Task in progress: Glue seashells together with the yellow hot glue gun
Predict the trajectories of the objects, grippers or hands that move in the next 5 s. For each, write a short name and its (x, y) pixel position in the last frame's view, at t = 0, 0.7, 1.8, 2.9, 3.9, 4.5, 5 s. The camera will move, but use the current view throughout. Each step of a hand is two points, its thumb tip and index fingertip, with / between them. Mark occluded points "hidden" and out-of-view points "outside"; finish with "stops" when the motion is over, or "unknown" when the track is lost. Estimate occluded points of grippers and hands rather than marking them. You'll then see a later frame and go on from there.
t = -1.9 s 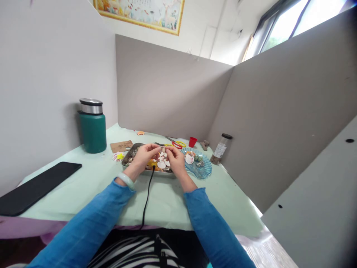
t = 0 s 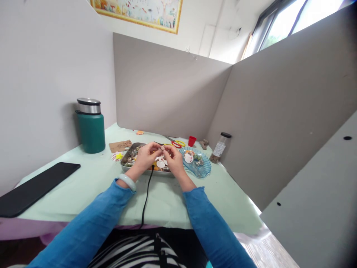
yellow hot glue gun: (152, 163) (152, 163) (152, 163) (152, 163) (150, 156) (170, 147) (171, 148)
small pale seashell: (162, 148) (161, 148) (161, 149) (156, 144) hidden hidden hidden
left hand: (162, 151)/(160, 149) (162, 150)/(160, 149) (162, 152)/(161, 151) (158, 146)/(157, 143) (131, 138)/(130, 135) (145, 155)/(146, 156) (154, 157)/(156, 155)
right hand: (164, 150)/(163, 149) (163, 149)/(163, 151) (163, 151)/(162, 151) (210, 160)/(207, 159) (155, 160)/(154, 159) (166, 154)/(167, 152) (168, 153)/(170, 150)

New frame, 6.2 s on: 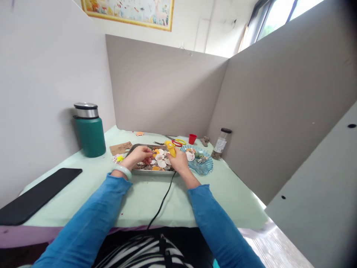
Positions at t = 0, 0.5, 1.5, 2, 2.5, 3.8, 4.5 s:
left hand: (157, 155)/(153, 156) (158, 155)/(155, 155) (138, 158)/(138, 159) (140, 162)/(142, 162) unknown

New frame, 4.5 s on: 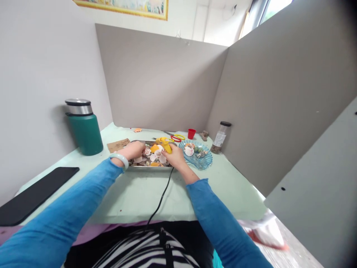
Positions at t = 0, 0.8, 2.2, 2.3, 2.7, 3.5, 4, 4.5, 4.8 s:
yellow hot glue gun: (165, 144) (165, 144) (165, 144) (164, 144) (166, 145) (167, 144) (166, 144) (169, 140) (172, 138)
white seashell piece: hidden hidden hidden hidden hidden (155, 154) (159, 155) (160, 150) (162, 148)
left hand: (141, 155)/(144, 154) (138, 151)/(139, 150) (139, 161)/(143, 158) (138, 161)/(141, 159) (148, 155)/(146, 157) (153, 153)/(151, 155) (157, 159)/(154, 158) (161, 154)/(158, 153) (162, 154)/(157, 156)
right hand: (162, 152)/(164, 149) (162, 152)/(164, 149) (162, 152)/(163, 150) (162, 152)/(163, 149) (163, 152)/(163, 150) (163, 152)/(164, 148) (163, 151)/(164, 149) (164, 149)/(166, 147) (167, 147)/(169, 144)

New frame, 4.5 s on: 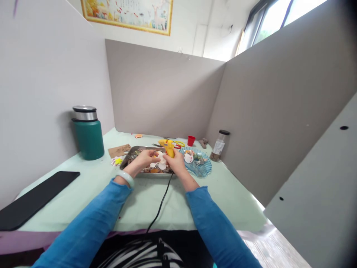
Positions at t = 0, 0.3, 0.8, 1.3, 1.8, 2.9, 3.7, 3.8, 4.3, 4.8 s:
yellow hot glue gun: (169, 147) (173, 145) (171, 145) (172, 145) (175, 143) (171, 145) (169, 149) stops
white seashell piece: (161, 156) (163, 154) (161, 156) (162, 154) (165, 153) (162, 153) (154, 150) stops
left hand: (161, 160)/(158, 159) (162, 160)/(157, 162) (161, 156)/(156, 158) (160, 152)/(156, 156) (161, 159)/(155, 163) (162, 154)/(154, 159) (153, 152)/(149, 156) stops
right hand: (164, 155)/(166, 154) (167, 154)/(169, 151) (163, 154)/(167, 152) (165, 154)/(168, 151) (166, 152)/(170, 149) (163, 153)/(167, 151) (162, 155)/(164, 158) (161, 157)/(164, 159) (161, 156)/(164, 161) (162, 154)/(167, 161)

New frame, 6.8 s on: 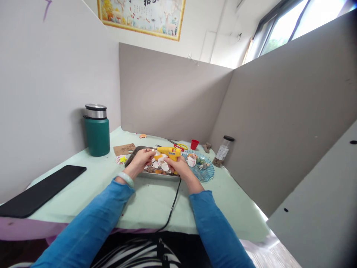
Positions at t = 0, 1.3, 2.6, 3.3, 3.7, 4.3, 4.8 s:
yellow hot glue gun: (171, 153) (178, 149) stops
white seashell piece: (156, 153) (167, 156) stops
left hand: (158, 154)/(152, 155) (158, 153)/(160, 155) (166, 154)/(162, 154) (167, 155)/(160, 155) (165, 155)/(160, 156) (167, 159)/(165, 154) (166, 156)/(162, 157)
right hand: (165, 158)/(170, 165) (171, 156)/(173, 157) (167, 156)/(169, 157) stops

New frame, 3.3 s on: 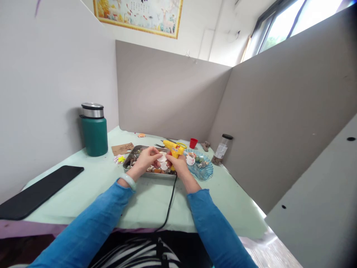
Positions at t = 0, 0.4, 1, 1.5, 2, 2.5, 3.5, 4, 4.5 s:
white seashell piece: (163, 156) (162, 157) (163, 157) (163, 156) (163, 156) (164, 156) (154, 149) stops
left hand: (166, 154)/(159, 154) (164, 154)/(159, 155) (165, 158)/(163, 153) (164, 155)/(161, 156) (165, 154)/(163, 154) (165, 153)/(161, 154) (155, 146)/(153, 145) (155, 147)/(152, 148) (154, 149)/(151, 149)

